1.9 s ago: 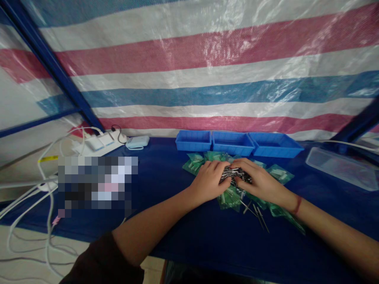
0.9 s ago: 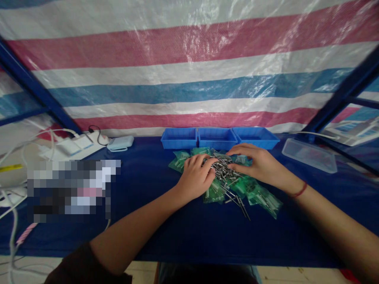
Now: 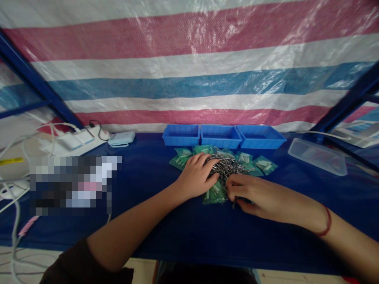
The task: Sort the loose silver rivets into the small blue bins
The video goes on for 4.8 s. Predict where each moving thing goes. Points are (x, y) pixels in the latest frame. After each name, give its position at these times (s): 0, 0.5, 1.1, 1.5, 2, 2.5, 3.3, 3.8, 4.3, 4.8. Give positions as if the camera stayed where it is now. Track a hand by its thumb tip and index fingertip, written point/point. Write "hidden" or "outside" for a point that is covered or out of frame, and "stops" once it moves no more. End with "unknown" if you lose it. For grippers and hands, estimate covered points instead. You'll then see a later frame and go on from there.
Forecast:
pile of silver rivets: (227, 168) (227, 169) (227, 169) (226, 168) (220, 169) (220, 168) (218, 164) (217, 167) (220, 165) (222, 166)
small green plastic packet: (214, 194) (214, 194) (214, 194) (214, 194) (214, 194) (214, 194) (214, 194) (214, 194) (214, 194) (219, 201)
left hand: (217, 174)/(219, 162) (218, 175)/(219, 161) (218, 175)/(219, 161) (214, 171)/(219, 160) (209, 162)/(216, 157) (215, 176)/(218, 159) (207, 155)/(212, 149) (203, 160)/(200, 151) (211, 164)/(207, 153) (208, 160)/(209, 152)
right hand: (241, 199)/(237, 207) (240, 196)/(229, 198) (237, 196)/(230, 200) (232, 194)/(231, 200) (228, 167)/(220, 163) (222, 175)/(218, 156) (229, 157)/(224, 154) (231, 161)/(228, 159) (222, 167)/(222, 157) (222, 212)/(213, 200)

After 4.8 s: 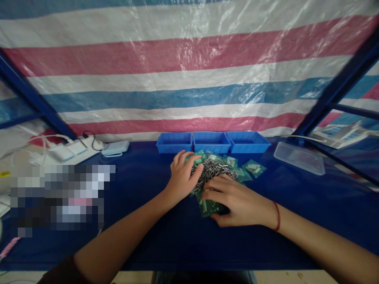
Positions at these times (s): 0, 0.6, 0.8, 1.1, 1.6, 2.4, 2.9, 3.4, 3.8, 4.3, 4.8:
pile of silver rivets: (212, 171) hidden hidden hidden (212, 183) stops
small green plastic packet: (210, 205) (216, 169) (218, 169) (219, 170) (179, 134) (186, 142) (186, 142) (186, 142) (186, 142) hidden hidden
small green plastic packet: hidden (217, 200) (217, 200) (217, 200) (217, 200) (211, 189) (212, 166) (215, 174) (207, 167) (186, 142) hidden
left hand: (200, 166)/(201, 158) (211, 171)/(207, 179) (211, 168)/(210, 168) (225, 177)/(222, 179) (178, 135)/(175, 137) (212, 175)/(214, 173) (216, 176)/(212, 178) (218, 167)/(215, 176) (210, 166)/(205, 171) (182, 141)/(178, 132) (194, 156)/(193, 158)
right hand: (214, 216)/(205, 205) (219, 173)/(216, 167) (220, 174)/(224, 178) (233, 175)/(221, 171) (221, 178)/(214, 166) (218, 193)/(220, 197) (220, 172)/(221, 176) (232, 175)/(220, 174) (219, 178)/(214, 173) (230, 170)/(225, 175) (223, 174)/(220, 178)

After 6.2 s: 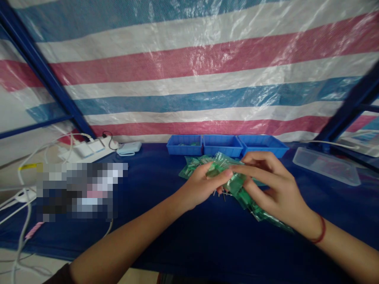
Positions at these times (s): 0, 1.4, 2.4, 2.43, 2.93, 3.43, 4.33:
small green plastic packet: (223, 169) (192, 143) hidden hidden hidden hidden hidden
small green plastic packet: hidden (251, 161) (233, 174) (234, 176) (231, 166) (199, 140) hidden
left hand: (234, 170)/(229, 175) (232, 174)/(228, 164) (230, 158)/(238, 173) (232, 160)/(237, 174) (232, 170)/(230, 176) unknown
right hand: (245, 178)/(231, 171) (246, 167)/(247, 152) (246, 175)/(233, 172) (246, 174)/(232, 170) (234, 176)/(237, 178) (238, 165)/(234, 159) (230, 174)/(230, 169)

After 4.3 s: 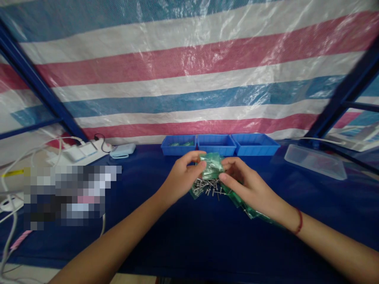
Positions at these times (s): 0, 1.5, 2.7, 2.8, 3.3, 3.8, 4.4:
small green plastic packet: (211, 166) (212, 174) (179, 145) hidden hidden hidden hidden
small green plastic packet: (181, 171) (181, 171) (187, 172) (186, 172) (182, 170) (187, 154) (211, 178)
left hand: (204, 161)/(204, 154) (219, 171)/(216, 179) (198, 175)/(190, 172) (197, 175)/(191, 173) (186, 172)/(186, 159) (185, 154)/(187, 145) (215, 176)/(218, 175)
right hand: (221, 174)/(222, 169) (222, 186)/(216, 182) (218, 195)/(208, 185) (217, 195)/(208, 186) (217, 194)/(207, 185) (217, 185)/(212, 176) (214, 183)/(216, 176)

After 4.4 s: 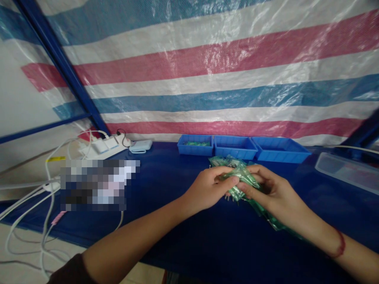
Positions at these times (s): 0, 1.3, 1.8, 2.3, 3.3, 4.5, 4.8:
small green plastic packet: (238, 181) (201, 138) (202, 143) hidden hidden hidden hidden
small green plastic packet: (213, 191) (213, 191) (216, 193) (217, 192) (239, 177) (236, 177) (242, 173)
left hand: (240, 180)/(241, 179) (196, 130)/(196, 137) (218, 187)/(205, 185) (217, 186)/(216, 176) (236, 178)/(234, 171) (239, 178)/(235, 179) (241, 178)/(238, 185)
right hand: (239, 186)/(239, 179) (254, 170)/(250, 164) (248, 178)/(242, 171) (242, 187)/(233, 185) (242, 186)/(245, 190) (249, 181)/(242, 169) (246, 182)/(247, 194)

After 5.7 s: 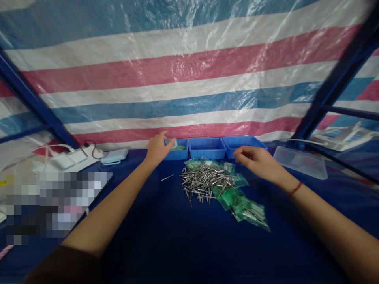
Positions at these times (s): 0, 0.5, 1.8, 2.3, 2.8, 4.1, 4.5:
small green plastic packet: (252, 212) (259, 217) (200, 177) (197, 176) (173, 144) (175, 151) hidden
small green plastic packet: hidden hidden (240, 216) (240, 216) (240, 216) (243, 211) (247, 210)
left hand: (176, 139)/(172, 133) (275, 236)/(256, 207) (205, 172)/(208, 175) (206, 175)/(206, 176) (175, 140)/(177, 143) (242, 220)/(234, 214) (237, 207)/(235, 213)
right hand: (234, 154)/(234, 160) (229, 160)/(231, 166) (219, 184)/(211, 182) (211, 185)/(208, 174) (223, 170)/(225, 155) (234, 165)/(231, 164) (232, 167)/(229, 165)

